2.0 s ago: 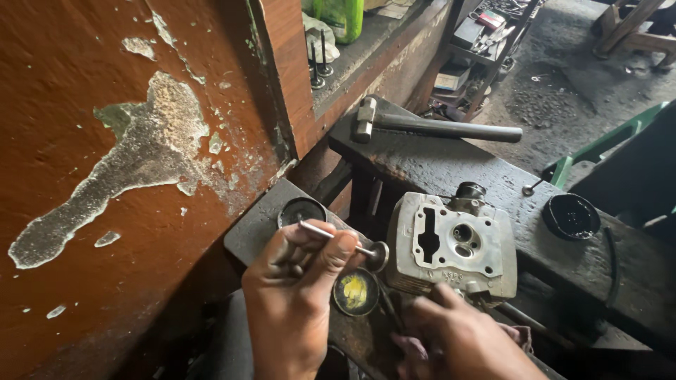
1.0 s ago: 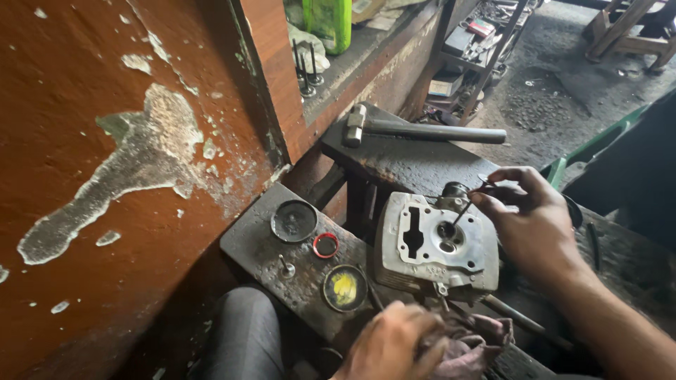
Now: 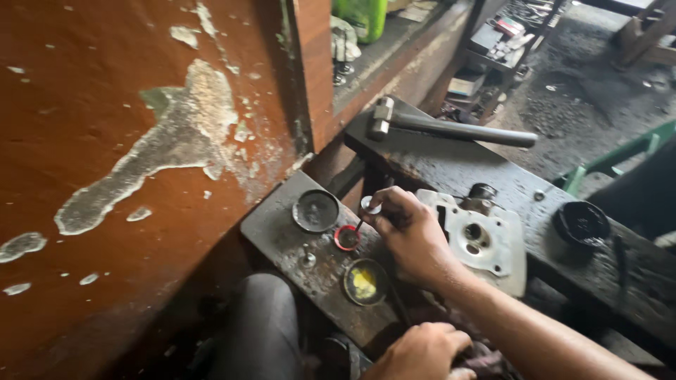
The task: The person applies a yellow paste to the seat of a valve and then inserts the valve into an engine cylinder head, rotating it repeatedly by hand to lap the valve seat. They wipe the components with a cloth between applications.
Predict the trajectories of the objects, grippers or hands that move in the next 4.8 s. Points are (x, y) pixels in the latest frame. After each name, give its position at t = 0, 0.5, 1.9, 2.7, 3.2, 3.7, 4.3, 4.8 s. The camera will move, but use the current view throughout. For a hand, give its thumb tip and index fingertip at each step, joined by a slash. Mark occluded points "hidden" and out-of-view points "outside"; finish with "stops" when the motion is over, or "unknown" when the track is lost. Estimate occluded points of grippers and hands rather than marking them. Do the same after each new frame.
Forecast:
metal engine valve: (362, 216) (354, 222) (483, 215) (485, 217) (484, 230) (476, 228) stops
dirty pink cloth: (484, 359) (482, 355) (485, 340) (488, 338) (488, 339) (484, 342) (491, 352) (467, 320)
left hand: outside/(466, 346) (474, 369)/(467, 343) (469, 362)/(466, 345) (465, 359)/(465, 344) outside/(469, 339) (437, 374)/(440, 353) (464, 367)/(457, 343) (438, 252)/(420, 251)
right hand: (375, 219)/(373, 205) (367, 228)/(360, 215) (490, 220)/(489, 211) (495, 241)/(491, 215) (493, 249)/(492, 233) (501, 239)/(490, 241) (489, 217)/(507, 203) (484, 283)/(473, 287)

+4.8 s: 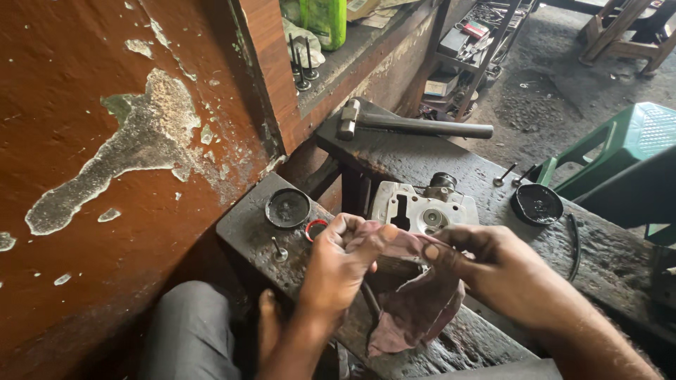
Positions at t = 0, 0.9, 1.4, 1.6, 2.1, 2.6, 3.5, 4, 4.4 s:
dirty pink cloth: (417, 290) (414, 299) (416, 289) (415, 293) (420, 289) (435, 288) (439, 294) stops
left hand: (389, 232)/(375, 232) (366, 239)/(375, 221) (370, 228)/(372, 213) (374, 216)/(385, 209) (401, 218)/(393, 203) (444, 336)/(430, 310) (414, 316)/(405, 294) (415, 313)/(404, 298) (418, 311)/(405, 300)
right hand: (434, 258)/(426, 264) (408, 250)/(409, 253) (433, 229)/(426, 233) (422, 230)/(408, 225) (445, 226)/(424, 220) (464, 260)/(442, 232) (453, 282)/(439, 241) (449, 282)/(439, 234) (445, 286)/(440, 237)

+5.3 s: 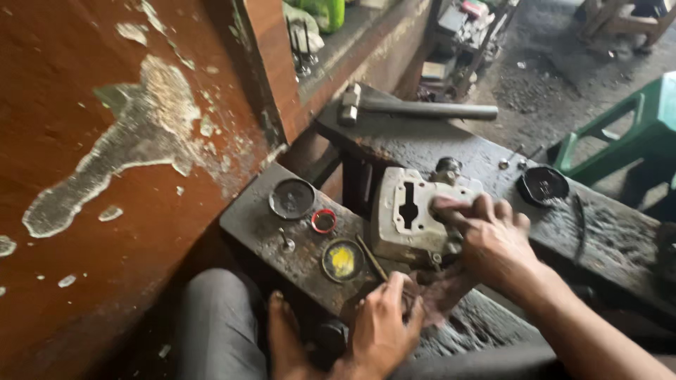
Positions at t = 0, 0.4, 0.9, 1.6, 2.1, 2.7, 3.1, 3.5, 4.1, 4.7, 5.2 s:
dirty pink cloth: (446, 285) (446, 281) (458, 274) (440, 289) (438, 293) (479, 286) (476, 273) (465, 280) (469, 269) (464, 282) (462, 283)
valve lapping stick with suction cup: (373, 261) (373, 261) (373, 261) (373, 261) (373, 261) (427, 296) (461, 318) (449, 332) (432, 351) stops
left hand: (420, 300)/(408, 287) (421, 295)/(406, 280) (396, 313)/(403, 298) (394, 316)/(403, 295) (386, 321)/(404, 292) (406, 321)/(426, 293) (439, 326)/(437, 304) (448, 352)/(451, 327) (423, 347)/(433, 317) (421, 343)/(431, 311) (432, 349)/(432, 308)
right hand: (449, 271)/(444, 220) (459, 267)/(445, 218) (490, 194)/(502, 192) (474, 253)/(452, 217) (466, 258)/(449, 210) (493, 207)/(507, 208) (454, 206)/(457, 201) (447, 188)/(460, 189) (467, 169)/(460, 182) (444, 199)/(450, 192) (436, 203)/(449, 206)

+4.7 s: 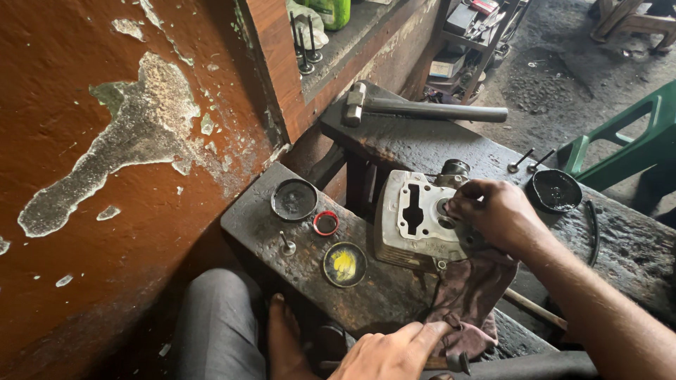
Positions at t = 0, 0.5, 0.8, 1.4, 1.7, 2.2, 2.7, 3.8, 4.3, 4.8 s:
dirty pink cloth: (472, 293) (470, 294) (472, 298) (475, 296) (474, 296) (463, 314) (441, 334) (397, 373) (397, 373) (466, 316)
valve lapping stick with suction cup: (435, 363) (436, 364) (436, 365) (435, 355) (432, 352) (380, 283) (317, 285) (383, 324) (459, 268) (491, 204)
left hand: (425, 358)/(437, 324) (437, 366)/(438, 322) (433, 374)/(434, 330) outside/(426, 317) (451, 375)/(426, 319) (391, 294)/(386, 273) (366, 291)/(368, 279) (314, 255)/(319, 227) (365, 248)/(348, 276) (445, 352)/(454, 313)
right hand: (453, 205)/(459, 199) (445, 209)/(458, 212) (443, 208)/(462, 213) (449, 204)/(464, 205) (450, 204)/(466, 207) (434, 255)/(428, 258) (386, 289)/(392, 293) (386, 328)/(356, 280) (413, 260)/(399, 243) (469, 210)/(465, 200)

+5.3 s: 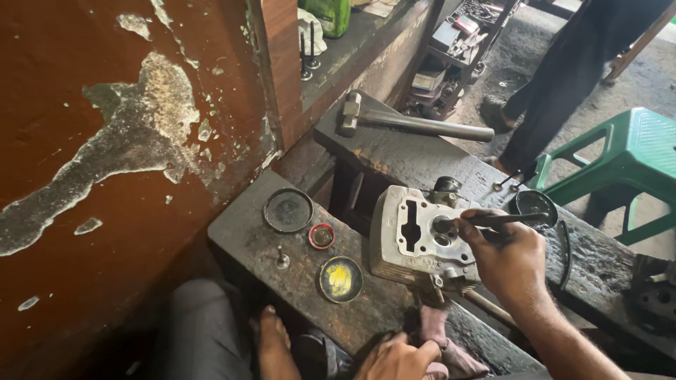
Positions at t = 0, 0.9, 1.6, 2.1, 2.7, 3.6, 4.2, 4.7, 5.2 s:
metal engine valve: (441, 225) (448, 230) (448, 232) (454, 232) (459, 240) (456, 233) hidden hidden hidden
dirty pink cloth: (449, 343) (451, 350) (458, 356) outside stops
valve lapping stick with suction cup: (494, 221) (485, 221) (480, 226) (499, 225) (474, 239) (480, 231) hidden hidden hidden
left hand: (435, 373)/(432, 357) (430, 375)/(437, 354) (427, 367)/(432, 349) (426, 310)/(421, 302) (572, 283)/(532, 195) (572, 245)/(537, 175) (520, 117)/(496, 76) (540, 145)/(540, 87) (520, 188)/(503, 135)
right hand: (460, 225)/(465, 216) (497, 225)/(497, 203) (484, 224)/(495, 220) (563, 154)/(549, 203) (593, 147)/(560, 130) (602, 145)/(584, 126) (510, 207)/(487, 168) (500, 228)/(469, 199) (543, 184)/(512, 165)

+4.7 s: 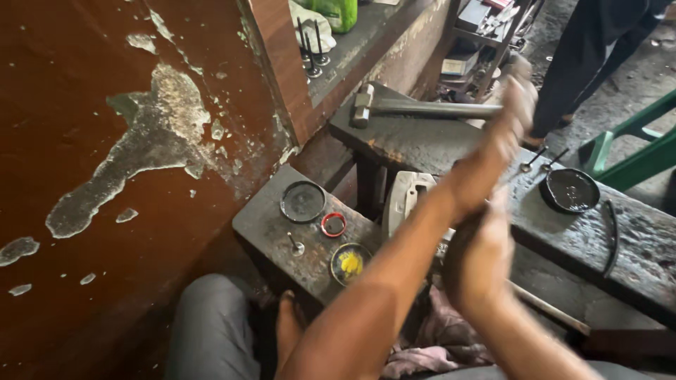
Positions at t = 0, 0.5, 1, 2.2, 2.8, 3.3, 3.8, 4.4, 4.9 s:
valve lapping stick with suction cup: hidden hidden (464, 203) hidden (473, 200) (476, 207) (487, 196) (488, 200) (496, 200)
left hand: (521, 105)/(529, 46) (503, 151)/(494, 101) (541, 240)/(496, 155) (538, 182)/(509, 102) (356, 279)/(332, 246) (324, 267)/(322, 222) (322, 268)/(328, 222) (321, 266)/(325, 218) (457, 249)/(445, 193)
right hand: (503, 199)/(475, 173) (546, 149)/(519, 133) (565, 126)/(536, 109) (549, 157)/(528, 142) (553, 152)/(543, 201) (492, 209)/(492, 189) (512, 193)/(508, 174) (499, 199)/(497, 173) (500, 206)/(512, 165)

